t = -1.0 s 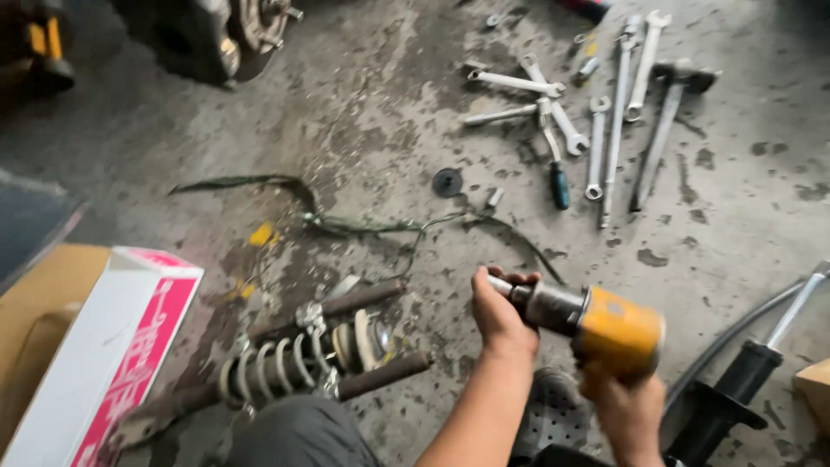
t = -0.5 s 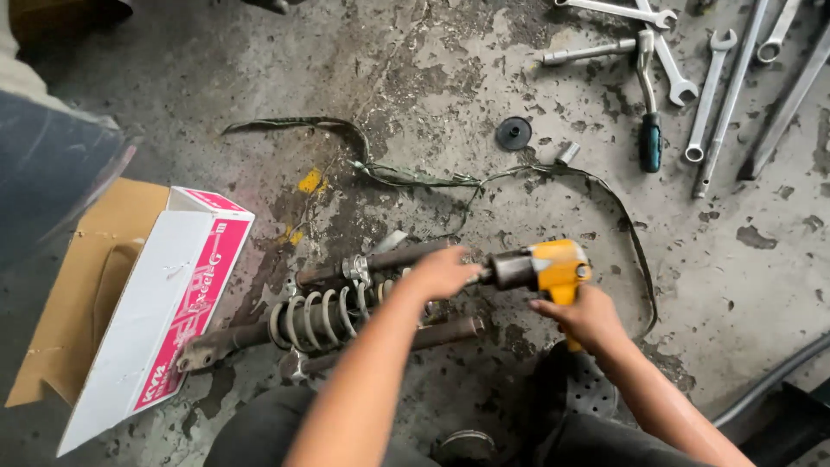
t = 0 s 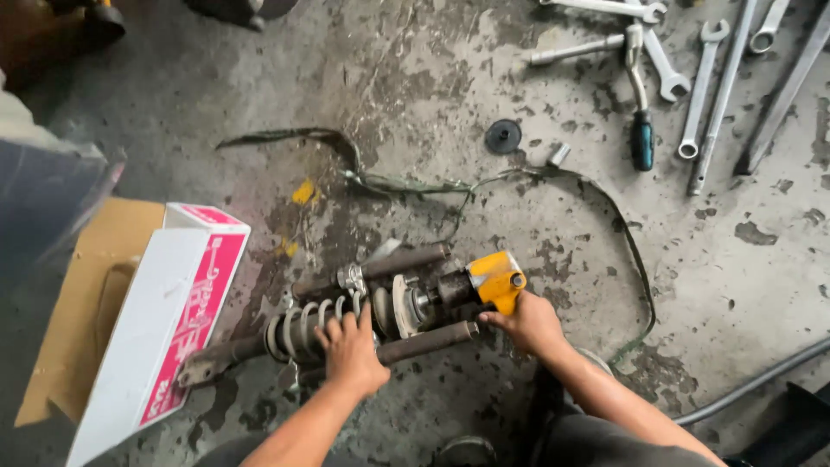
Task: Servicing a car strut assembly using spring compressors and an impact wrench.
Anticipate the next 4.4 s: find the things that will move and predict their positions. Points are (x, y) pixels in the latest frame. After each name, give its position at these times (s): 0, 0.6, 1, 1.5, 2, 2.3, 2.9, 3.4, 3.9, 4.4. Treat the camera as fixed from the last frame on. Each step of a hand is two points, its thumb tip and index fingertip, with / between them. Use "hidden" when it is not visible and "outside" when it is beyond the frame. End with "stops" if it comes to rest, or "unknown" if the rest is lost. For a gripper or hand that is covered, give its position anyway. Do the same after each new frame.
yellow impact wrench: (488, 280) (549, 256) (538, 260) (541, 258) (614, 265) (609, 263) (615, 262) (619, 258) (614, 259) (609, 264)
strut assembly with coil spring and spring compressors: (337, 323) (375, 301) (370, 304) (362, 301) (357, 305) (352, 306) (353, 305) stops
left hand: (381, 370)/(363, 300) (438, 336)/(407, 265) (416, 363)/(402, 261) (417, 361)/(402, 258) (428, 346)/(400, 260) (436, 338)/(400, 262) (439, 333)/(400, 259) (434, 332)/(397, 258) stops
right hand: (484, 314)/(510, 301) (538, 294)/(563, 285) (531, 294)/(552, 284) (535, 294)/(558, 290) (588, 299)/(617, 303) (582, 286)/(607, 280) (524, 246)/(516, 232) (514, 252)/(513, 243) (523, 250)/(525, 242) (517, 252)/(516, 245)

